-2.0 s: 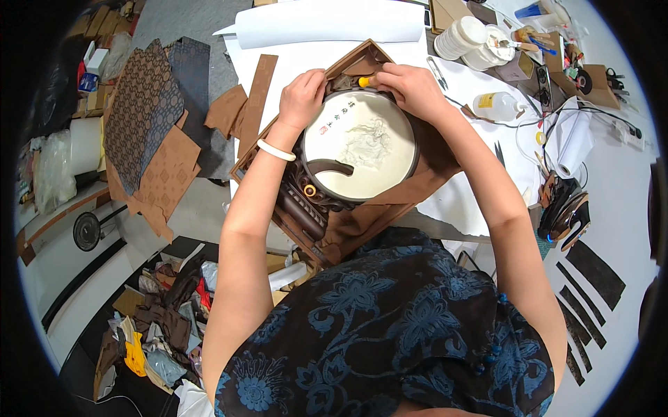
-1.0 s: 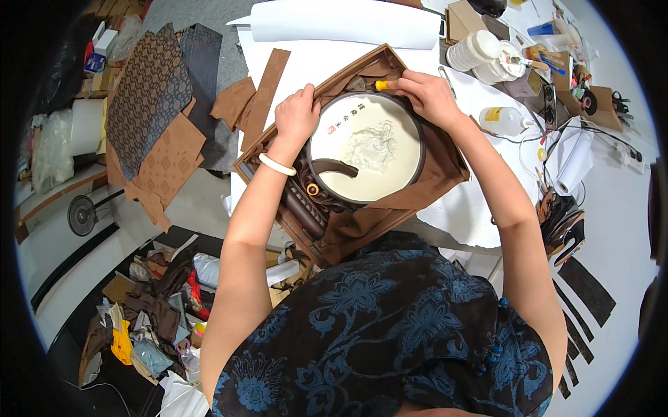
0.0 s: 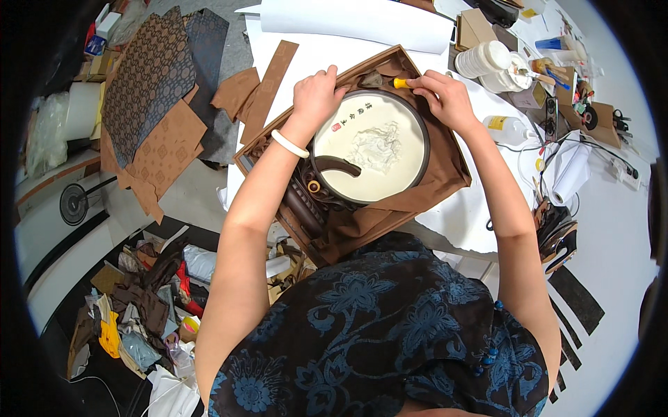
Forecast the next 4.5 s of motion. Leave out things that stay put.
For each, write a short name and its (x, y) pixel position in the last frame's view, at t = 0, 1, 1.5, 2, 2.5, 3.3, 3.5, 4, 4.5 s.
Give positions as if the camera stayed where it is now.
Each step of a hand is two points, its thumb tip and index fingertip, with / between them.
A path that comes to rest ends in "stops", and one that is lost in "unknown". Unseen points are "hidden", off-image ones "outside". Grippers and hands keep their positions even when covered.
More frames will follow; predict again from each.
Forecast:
yellow-handled mini iron: (400, 83) (387, 85) (410, 110) (484, 145) (498, 180) (533, 235) (599, 296) (584, 273) (559, 234)
brown fabric-lined box with round ornament: (356, 155) (356, 155) (356, 155) (356, 158) (341, 146) (354, 142) (357, 141) (356, 141) (383, 158)
left hand: (341, 87)/(331, 78) (325, 97)/(322, 77) (302, 121)/(292, 96) (288, 116)/(282, 96) (264, 139)/(243, 119) (289, 170)/(291, 155) (292, 174)/(294, 156) (275, 164)/(280, 154) (325, 205)/(327, 192)
right hand: (416, 89)/(411, 84) (407, 94)/(396, 87) (430, 118)/(425, 108) (500, 164)/(495, 153) (511, 199)/(506, 185) (533, 264)/(546, 250) (584, 323)/(598, 307) (575, 299)/(583, 281) (558, 254)/(561, 238)

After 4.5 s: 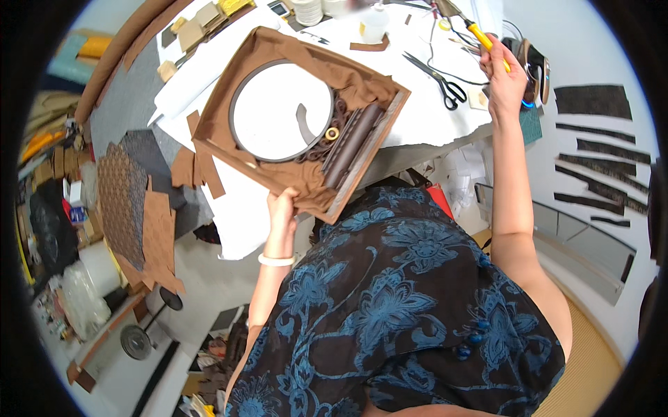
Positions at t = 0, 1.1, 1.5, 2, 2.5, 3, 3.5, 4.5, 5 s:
yellow-handled mini iron: (476, 30) (342, 153) (337, 153) (330, 157) (331, 158) (318, 158) stops
brown fabric-lined box with round ornament: (300, 120) (323, 116) stops
left hand: (294, 190)/(290, 180) (322, 190)/(304, 171) (314, 190)/(304, 168) (316, 192)/(302, 175) (304, 192)/(289, 168) (303, 191)/(289, 168) (292, 188)/(280, 166) (274, 185)/(275, 162) (282, 186)/(285, 162)
right hand: (493, 44)/(485, 33) (351, 152)/(347, 149) (346, 153)/(344, 150) (339, 159)/(336, 155) (339, 153)/(336, 152) (325, 157)/(325, 158) (323, 143)/(324, 145) stops

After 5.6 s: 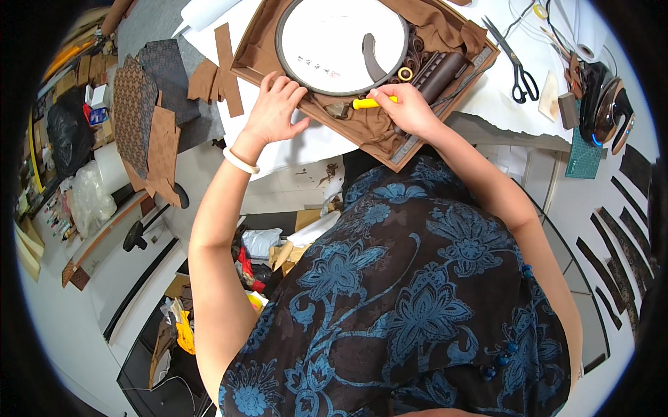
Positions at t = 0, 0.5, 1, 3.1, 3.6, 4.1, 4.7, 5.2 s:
yellow-handled mini iron: (359, 103) (360, 104) (358, 101) (398, 112) (424, 86) (423, 86) (416, 87) (422, 90)
left hand: (304, 117)/(303, 94) (301, 117)/(298, 95) (302, 116)/(297, 95) (365, 149)/(355, 123) (383, 150)/(370, 131) (379, 140)/(373, 136) (363, 135)/(368, 128) (355, 127)/(364, 118)
right hand: (369, 93)/(370, 97) (371, 97)/(371, 100) (369, 96)/(367, 94) (414, 113)/(410, 107) (449, 86)/(437, 84) (447, 89)/(435, 87) stops

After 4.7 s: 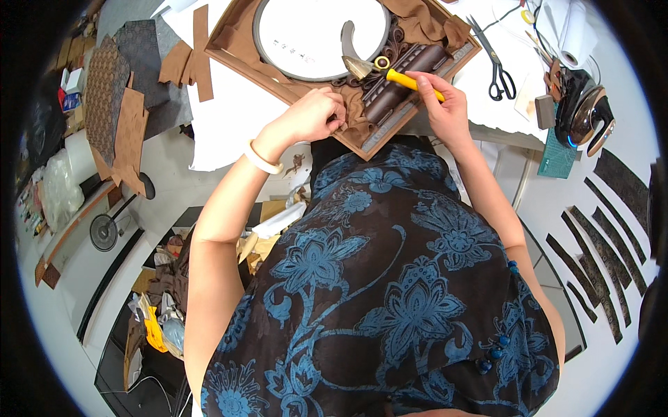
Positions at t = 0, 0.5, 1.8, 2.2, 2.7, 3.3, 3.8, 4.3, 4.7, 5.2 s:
yellow-handled mini iron: (394, 75) (399, 78) (377, 98) (362, 96) (362, 105) (364, 115) (367, 116) (368, 118) (439, 99) (438, 97)
left hand: (334, 121)/(340, 115) (327, 113)/(337, 104) (330, 121)/(338, 115) (330, 123)/(339, 118) (341, 138)/(332, 130) (327, 130)/(323, 109) (324, 130)/(322, 108) (326, 127)/(326, 103) (360, 114)/(358, 101) (358, 97)/(361, 95)
right hand: (418, 79)/(406, 76) (422, 82)/(410, 77) (392, 99)/(387, 96) (374, 100)/(370, 95) (376, 109)/(372, 101) (379, 121)/(375, 113) (382, 122)/(379, 115) (384, 125)/(382, 117) (454, 116)/(448, 107) (455, 114)/(448, 106)

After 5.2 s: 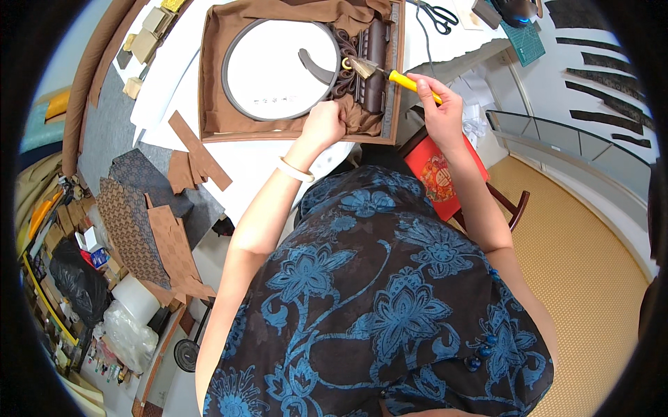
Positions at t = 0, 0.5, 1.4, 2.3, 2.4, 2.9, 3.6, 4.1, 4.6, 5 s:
yellow-handled mini iron: (396, 76) (396, 89) (398, 98) (396, 102) (394, 105) (377, 119) (369, 124) (366, 123) (369, 119) (368, 118)
right hand: (418, 80)/(408, 77) (417, 94)/(408, 88) (416, 105)/(409, 100) (413, 110)/(408, 102) (410, 114)/(405, 106) (385, 128)/(385, 119) (367, 138)/(373, 124) (366, 139)/(371, 124) (368, 131)/(374, 120) (365, 130)/(372, 125)

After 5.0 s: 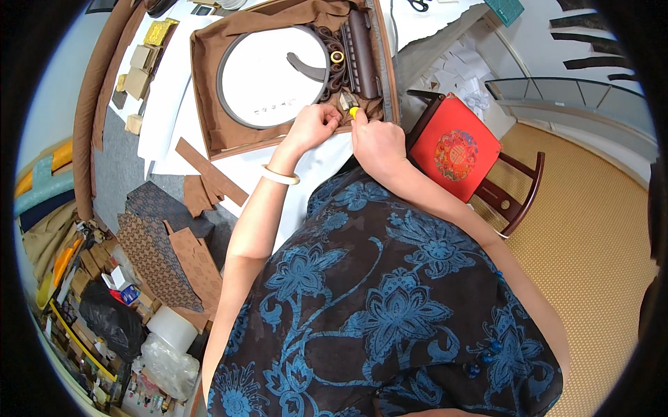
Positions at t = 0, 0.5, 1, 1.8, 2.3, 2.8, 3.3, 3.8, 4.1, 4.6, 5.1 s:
yellow-handled mini iron: (355, 112) (363, 104) (370, 102) (366, 77) (302, 32) (298, 66) (303, 67) (308, 68) (308, 68) (311, 71) (325, 87)
left hand: (337, 120)/(336, 121) (342, 123)/(348, 121) (343, 128)/(349, 124) (350, 129)/(348, 127) (348, 112)/(339, 117) (360, 117)/(359, 127) (373, 108)/(356, 109) (367, 122)/(350, 112) (358, 115)/(350, 112) (362, 119)/(351, 111) (359, 120)/(343, 113)
right hand: (354, 124)/(361, 118) (372, 112)/(369, 104) (379, 107)/(375, 100) (381, 75)/(372, 68) (310, 17)/(301, 13) (297, 59)/(285, 54) (301, 57)/(289, 55) (305, 60)/(293, 60) (305, 59)/(294, 58) (308, 62)/(297, 63) (321, 81)/(312, 82)

